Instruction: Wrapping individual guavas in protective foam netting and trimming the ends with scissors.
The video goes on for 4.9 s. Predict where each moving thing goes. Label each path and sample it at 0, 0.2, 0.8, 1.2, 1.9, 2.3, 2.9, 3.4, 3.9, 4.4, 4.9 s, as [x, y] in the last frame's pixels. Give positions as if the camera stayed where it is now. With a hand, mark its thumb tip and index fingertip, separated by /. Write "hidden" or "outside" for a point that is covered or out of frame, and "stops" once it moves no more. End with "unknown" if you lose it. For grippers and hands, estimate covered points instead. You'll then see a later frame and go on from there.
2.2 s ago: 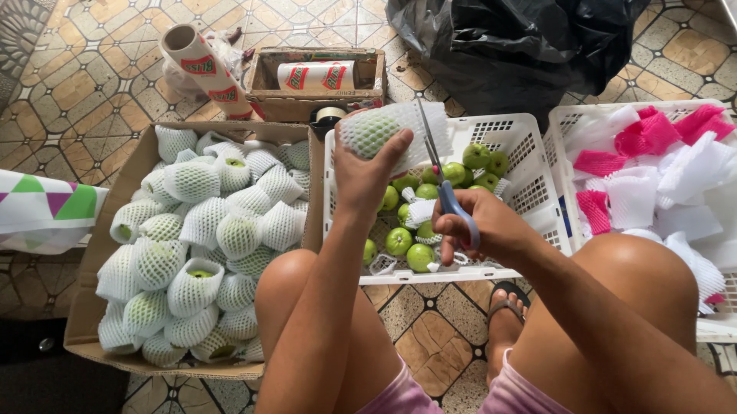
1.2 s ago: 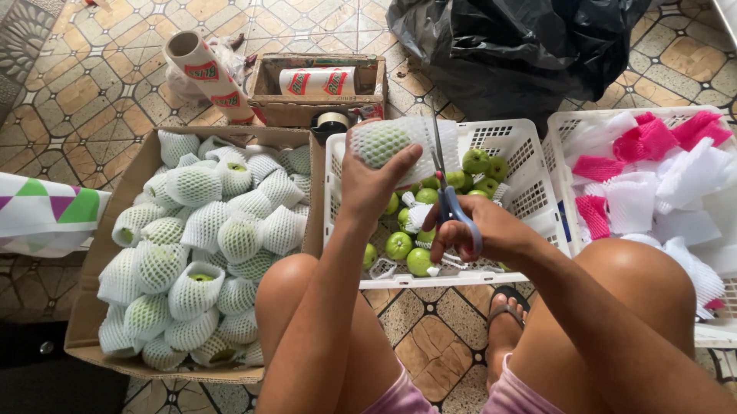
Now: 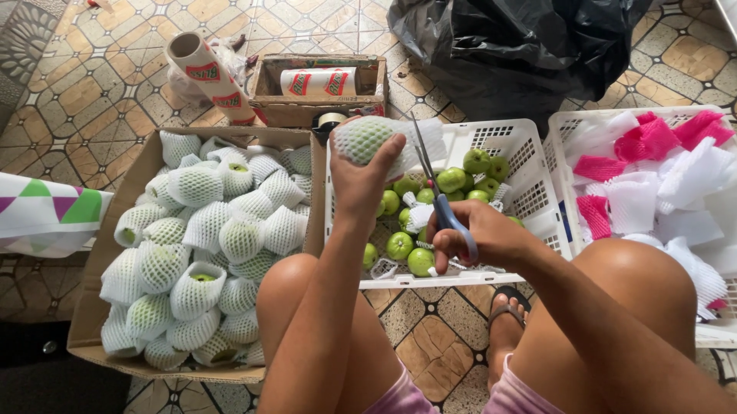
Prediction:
guava in white foam netting: [372, 143] [373, 145] [383, 148] [387, 149] [392, 149] [395, 150] [398, 150] [399, 151] [399, 151] [397, 150] [362, 142]
blue-handled scissors: [434, 190] [435, 190] [441, 182] [444, 179] [447, 173] [448, 173] [454, 169] [456, 168] [455, 168] [453, 167] [440, 190]
left hand: [401, 139]/[360, 119] [402, 139]/[362, 121] [415, 145]/[375, 122] [423, 149]/[382, 123] [424, 156]/[387, 124] [428, 157]/[391, 127] [431, 162]/[395, 127] [433, 163]/[397, 127] [432, 161]/[397, 126] [430, 158]/[394, 124] [386, 137]/[357, 129]
right hand: [430, 239]/[430, 239] [429, 238]/[430, 239] [433, 226]/[432, 230] [434, 227]/[431, 229] [438, 219]/[436, 224] [444, 218]/[439, 224] [453, 215]/[448, 221] [452, 216]/[453, 224] [449, 213]/[448, 218] [448, 212]/[446, 218] [449, 236]/[437, 239]

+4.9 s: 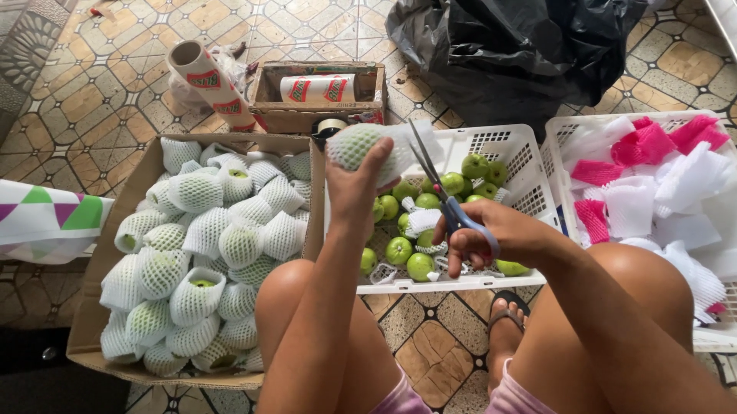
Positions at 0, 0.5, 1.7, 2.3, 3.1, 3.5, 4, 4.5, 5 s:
guava in white foam netting: [364, 148] [372, 151] [400, 161] [399, 159] [399, 158] [357, 152] [372, 146] [362, 146] [390, 153]
blue-handled scissors: [441, 194] [447, 189] [455, 181] [454, 181] [454, 176] [438, 198] [468, 162] [453, 189] [504, 145]
left hand: [387, 143]/[359, 135] [405, 153]/[363, 122] [438, 181]/[397, 130] [438, 177]/[396, 128] [437, 175]/[396, 126] [379, 145]/[350, 134] [357, 138]/[370, 134] [321, 128]/[360, 139] [366, 141]/[368, 140]
right hand: [450, 240]/[438, 243] [459, 235]/[443, 238] [461, 225]/[440, 224] [458, 226]/[438, 222] [458, 217]/[441, 225] [454, 243]/[433, 245] [478, 214]/[435, 205] [490, 259]/[433, 239] [452, 180]/[459, 166]

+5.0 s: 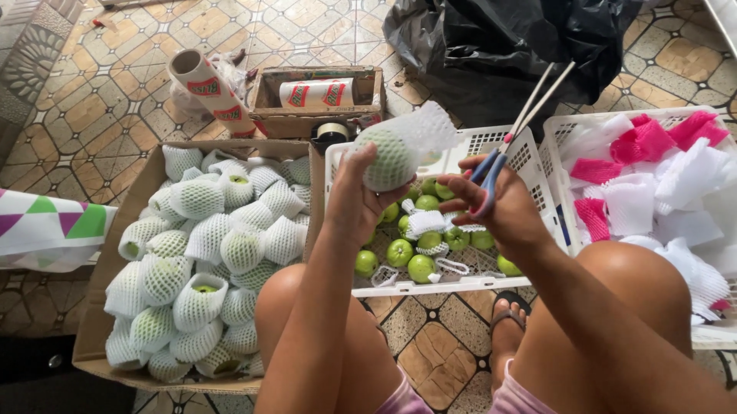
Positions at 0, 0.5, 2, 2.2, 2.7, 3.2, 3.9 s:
guava in white foam netting: [391, 155] [429, 166] [356, 146] [344, 146] [378, 155] [373, 154] [359, 151]
blue-handled scissors: [504, 146] [513, 152] [436, 198] [415, 219] [426, 200] [425, 197] [422, 208]
left hand: [367, 144]/[370, 143] [399, 151]/[401, 145] [369, 145]/[342, 146] [371, 148]/[320, 140] [410, 178]/[359, 125] [407, 166]/[360, 128] [379, 146]/[345, 142]
right hand: [452, 182]/[460, 167] [446, 181]/[465, 159] [411, 251]/[414, 224] [411, 268]/[407, 252] [419, 231]/[417, 238] [420, 231]/[420, 242] [422, 241]/[417, 256]

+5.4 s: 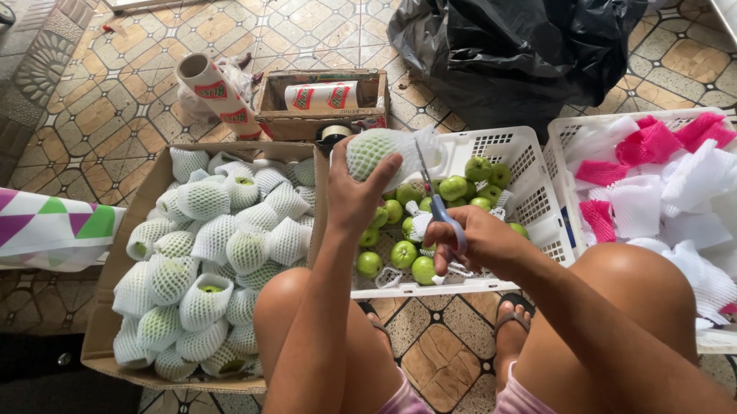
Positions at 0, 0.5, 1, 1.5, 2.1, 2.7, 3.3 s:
guava in white foam netting: [378, 155] [364, 147] [375, 152] [415, 169] [421, 174] [422, 176] [428, 178]
blue-handled scissors: [431, 192] [437, 203] [456, 201] [472, 177] [477, 170] [480, 166] [480, 156]
left hand: [399, 155]/[366, 137] [394, 154]/[341, 123] [407, 173]/[354, 121] [452, 199]/[406, 133] [455, 207]/[414, 138] [452, 208]/[415, 137] [455, 215]/[427, 138]
right hand: [426, 229]/[429, 245] [440, 244]/[437, 257] [476, 247]/[465, 261] [487, 217]/[462, 231] [495, 219]/[469, 229] [497, 210]/[471, 225] [483, 197]/[483, 216]

